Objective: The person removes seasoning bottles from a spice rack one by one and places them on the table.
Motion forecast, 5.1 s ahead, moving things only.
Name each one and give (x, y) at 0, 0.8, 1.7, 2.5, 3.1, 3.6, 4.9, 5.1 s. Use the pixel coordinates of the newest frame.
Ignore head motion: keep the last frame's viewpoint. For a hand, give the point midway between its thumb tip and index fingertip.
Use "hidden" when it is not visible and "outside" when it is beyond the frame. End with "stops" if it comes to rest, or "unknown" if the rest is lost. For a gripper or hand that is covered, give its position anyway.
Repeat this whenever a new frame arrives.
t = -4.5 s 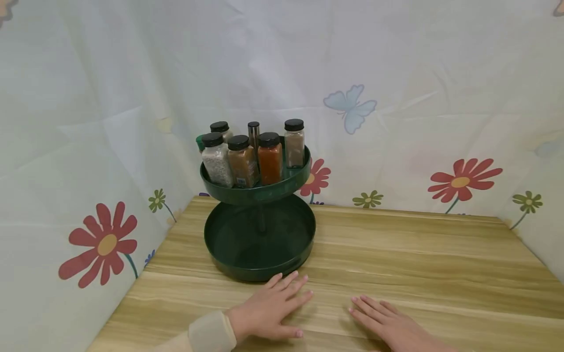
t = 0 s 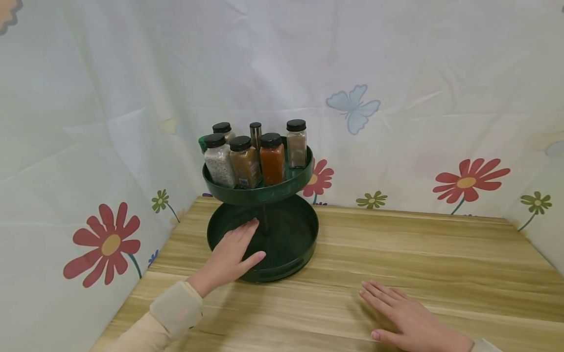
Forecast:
left hand: (266, 235) (252, 218) (236, 204) (230, 195) (235, 191) (231, 189) (221, 180) (219, 179)

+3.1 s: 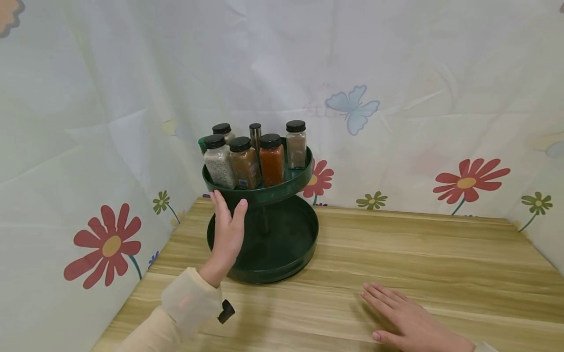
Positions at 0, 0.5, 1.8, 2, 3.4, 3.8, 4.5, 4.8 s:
left hand: (234, 192) (230, 189) (221, 180) (219, 180) (237, 186) (234, 185) unknown
right hand: (367, 307) (365, 307) (365, 306) (365, 307) (355, 282) (345, 259) (344, 247) (343, 245)

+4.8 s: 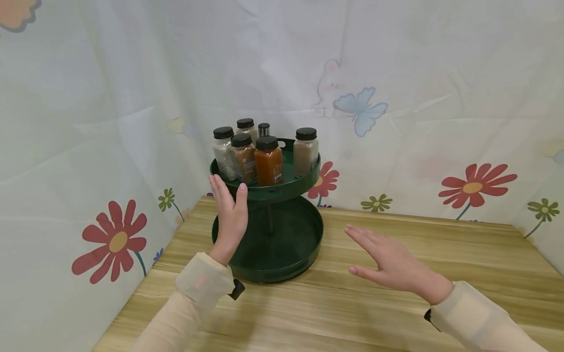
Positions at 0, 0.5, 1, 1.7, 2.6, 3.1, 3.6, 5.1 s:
right hand: (349, 247) (347, 242) (348, 233) (344, 217) (337, 191) (331, 180) (323, 174) (312, 157)

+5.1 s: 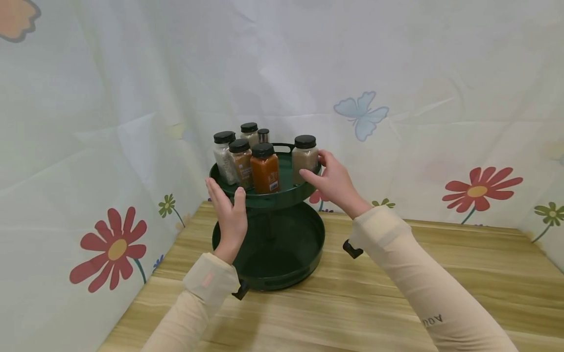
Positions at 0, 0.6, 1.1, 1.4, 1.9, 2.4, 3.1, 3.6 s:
beige seasoning bottle with black cap: (305, 159) (305, 160) (305, 160) (305, 160) (304, 160) (305, 158) (311, 151) (316, 148)
right hand: (312, 162) (309, 160) (307, 158) (307, 158) (307, 158) (307, 157) (313, 147) (318, 142)

